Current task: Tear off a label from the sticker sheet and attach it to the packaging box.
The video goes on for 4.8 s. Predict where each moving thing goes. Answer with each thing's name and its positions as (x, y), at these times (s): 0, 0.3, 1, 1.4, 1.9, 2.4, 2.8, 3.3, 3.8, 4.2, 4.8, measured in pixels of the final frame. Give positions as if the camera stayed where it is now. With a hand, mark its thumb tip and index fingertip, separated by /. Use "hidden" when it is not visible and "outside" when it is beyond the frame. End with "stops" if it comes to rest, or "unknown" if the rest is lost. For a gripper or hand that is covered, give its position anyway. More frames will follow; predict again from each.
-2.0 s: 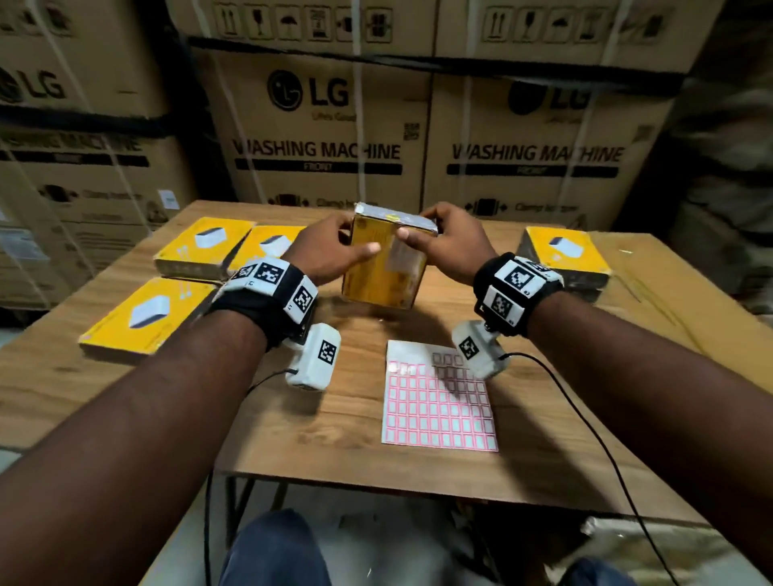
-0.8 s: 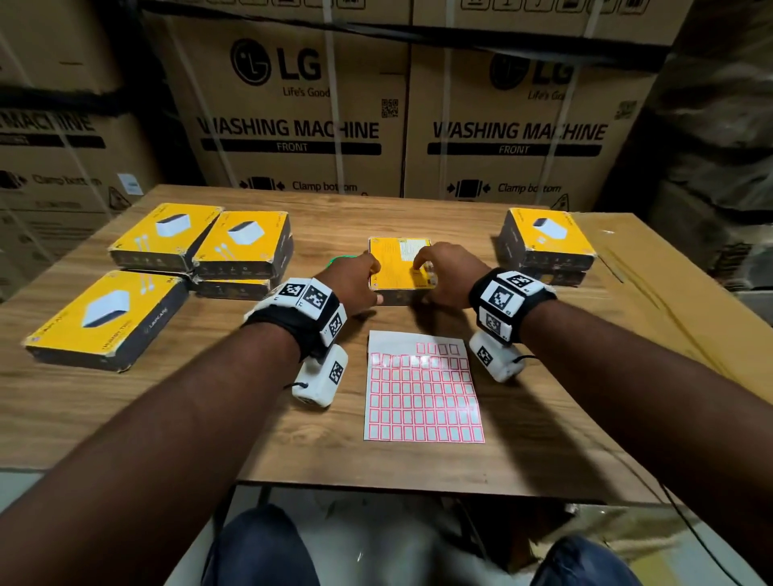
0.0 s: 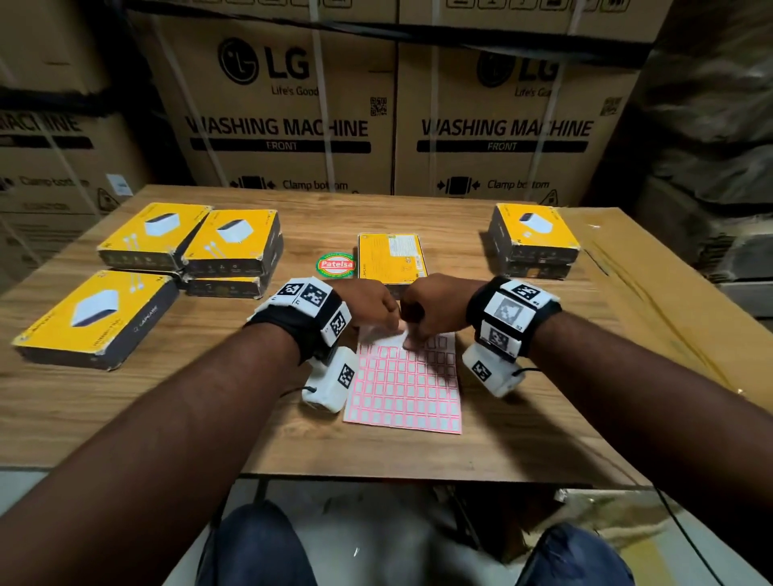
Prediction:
red and white sticker sheet: (405, 379) (407, 361) (410, 366) (405, 369) stops
small red-bordered label: hidden hidden hidden (398, 323) (400, 299) hidden hidden hidden hidden hidden hidden
left hand: (402, 325)/(392, 332) (382, 309)/(371, 316) (388, 316)/(371, 329) (389, 325)/(375, 331) (381, 311)/(383, 308) (370, 297)/(380, 258) stops
right hand: (403, 347)/(416, 325) (400, 313)/(396, 301) (407, 315)/(399, 317) (408, 325)/(398, 325) (404, 302)/(406, 297) (395, 276)/(389, 272) (404, 272)/(390, 276) (402, 279)/(386, 277) (404, 276)/(389, 273) (396, 284)/(386, 264) (397, 285)/(395, 270)

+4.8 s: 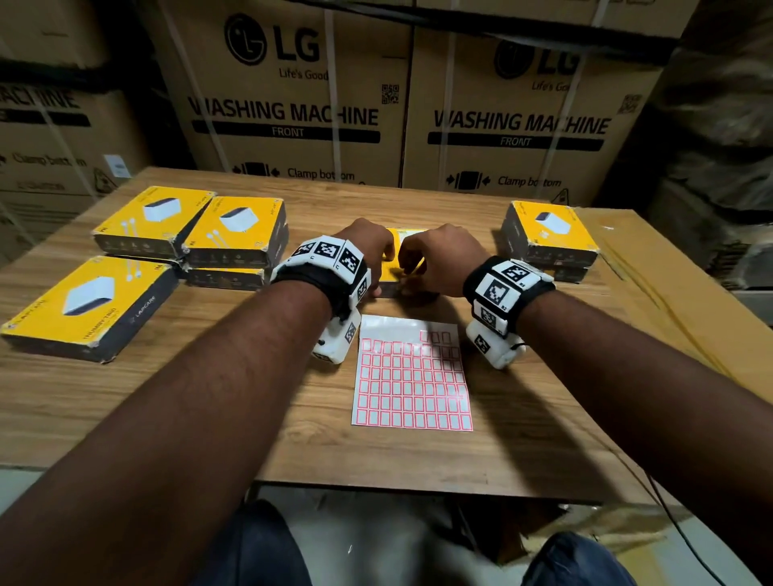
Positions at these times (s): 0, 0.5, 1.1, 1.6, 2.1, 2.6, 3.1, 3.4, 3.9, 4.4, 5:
yellow packaging box: (396, 256) (399, 255) (400, 257) (411, 257) (402, 256) (407, 256) (400, 256) (400, 258) (394, 250) (373, 272) (387, 246)
left hand: (375, 294)/(387, 255) (371, 289)/(386, 257) (371, 289)/(386, 258) (413, 283)/(391, 253) (380, 292)/(386, 255) (406, 276)/(386, 256) (371, 267)/(387, 259) (375, 265)/(386, 250) (375, 259)/(369, 238) (361, 238)/(350, 227) (359, 232)/(359, 233)
right hand: (407, 283)/(406, 267) (403, 288)/(412, 267) (394, 274)/(419, 275) (424, 264)/(418, 269) (394, 286)/(413, 263) (400, 292)/(415, 264) (406, 266)/(418, 263) (423, 294)/(424, 256) (379, 287)/(416, 232) (392, 302)/(397, 236) (394, 285)/(394, 233)

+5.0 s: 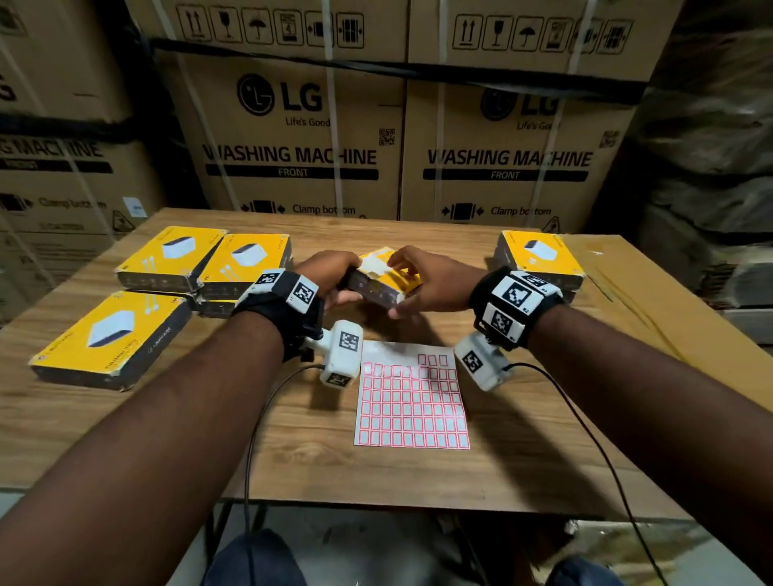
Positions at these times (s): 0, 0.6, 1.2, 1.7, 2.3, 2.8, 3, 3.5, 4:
yellow packaging box: (385, 277) (400, 288) stops
small red-bordered label: (423, 359) (423, 359) (423, 359) hidden hidden hidden hidden hidden (405, 338)
left hand: (360, 264)/(360, 265) (383, 303)/(371, 311) (389, 325)/(398, 309) (406, 340)/(401, 347) (392, 338)/(382, 345) (396, 351)/(388, 352) (394, 348)/(384, 355) (387, 348)/(380, 359) (382, 349)/(381, 359)
right hand: (392, 312)/(392, 264) (422, 308)/(410, 296) (414, 334)/(418, 329) (416, 345)/(418, 334) (409, 348)/(407, 341) (412, 345)/(403, 343) (413, 343)/(411, 339) (414, 348)/(405, 345) (410, 355)/(410, 345)

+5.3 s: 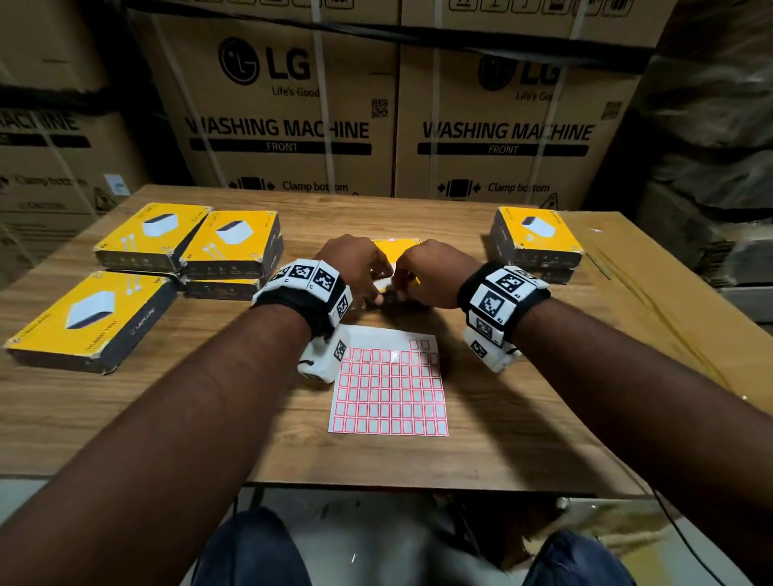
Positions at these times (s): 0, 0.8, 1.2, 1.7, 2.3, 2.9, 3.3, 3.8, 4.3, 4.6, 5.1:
left hand: (381, 301)/(391, 267) (376, 302)/(373, 286) (380, 302)/(372, 270) (375, 302)/(367, 272) (375, 303)/(366, 272) (379, 300)/(365, 275) (407, 296)/(382, 279) (373, 298)/(372, 286) (404, 285)/(387, 255) (380, 282)/(385, 256) (403, 296)/(390, 256)
right hand: (410, 287)/(398, 288) (404, 286)/(397, 280) (408, 288)/(399, 270) (400, 299)/(397, 269) (394, 291)/(403, 274) (396, 279)/(401, 273) (421, 297)/(406, 279) (397, 295)/(408, 278) (398, 300)/(409, 280) (393, 294)/(408, 277) (408, 300)/(410, 278)

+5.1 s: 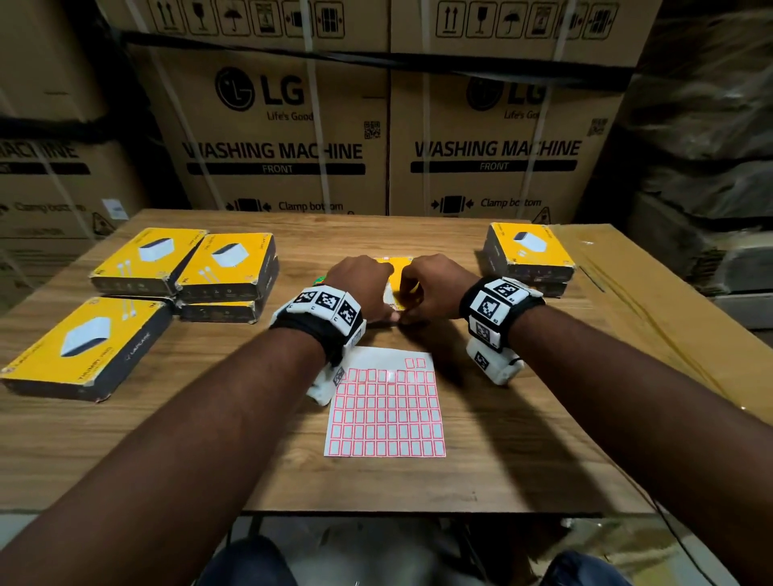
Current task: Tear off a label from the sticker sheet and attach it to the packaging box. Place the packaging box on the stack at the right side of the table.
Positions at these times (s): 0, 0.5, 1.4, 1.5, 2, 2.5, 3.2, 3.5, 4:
yellow packaging box: (394, 283) (391, 287) (408, 252) (414, 260) (436, 279) (458, 271) (460, 258) (460, 258) (473, 254)
left hand: (398, 314)/(384, 274) (356, 329)/(377, 282) (396, 242)/(380, 201) (401, 263)/(384, 211) (420, 276)/(425, 274) (456, 289)/(443, 283) (442, 278)/(438, 265) (443, 275)/(441, 269) (377, 269)/(367, 254)
right hand: (403, 319)/(405, 296) (433, 306)/(426, 282) (429, 220)/(433, 225) (439, 223)/(436, 235) (444, 313)/(465, 274) (492, 286)/(488, 280) (487, 271)/(480, 268) (489, 272)/(480, 266) (399, 268)/(405, 266)

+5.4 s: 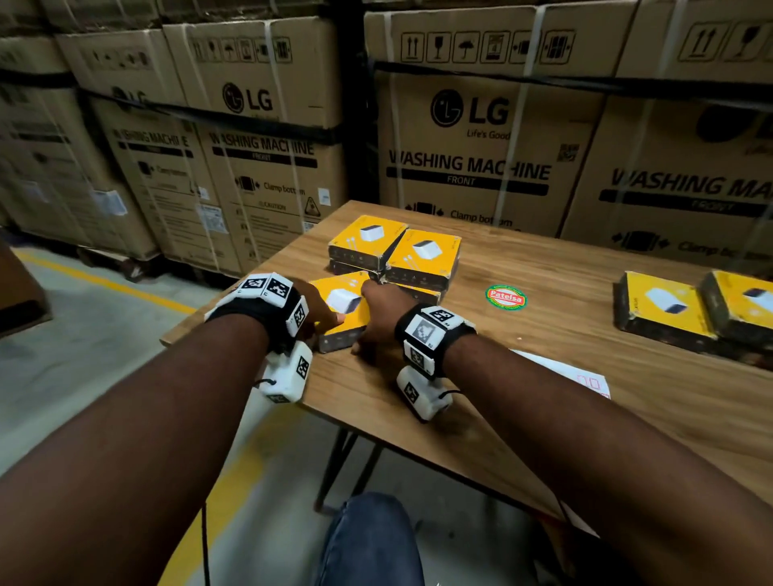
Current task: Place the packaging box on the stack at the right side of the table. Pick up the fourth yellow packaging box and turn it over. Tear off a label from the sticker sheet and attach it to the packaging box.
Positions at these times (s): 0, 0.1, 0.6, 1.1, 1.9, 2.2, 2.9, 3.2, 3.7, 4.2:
yellow packaging box: (342, 308) (352, 309) (401, 284) (509, 287) (566, 308) (561, 306) (562, 305) (568, 300) stops
red and white sticker sheet: (574, 382) (574, 382) (574, 382) (574, 382) (574, 382) (574, 382) (574, 382) (574, 410) (577, 403) (577, 400)
left hand: (346, 316)/(315, 330) (355, 316)/(325, 332) (401, 260)/(371, 277) (514, 219)/(477, 239) (558, 290)/(554, 245) (544, 318)/(534, 243) (532, 323)/(537, 313) (550, 342)/(538, 341) (556, 348)/(548, 355) (543, 350)/(550, 359)
right hand: (351, 346)/(368, 299) (363, 353)/(374, 295) (425, 292)/(423, 274) (541, 263)/(541, 250) (586, 265)/(605, 264) (585, 275)/(606, 259) (574, 333)/(580, 313) (564, 374)/(568, 362) (569, 367)/(577, 345) (570, 361)/(569, 344)

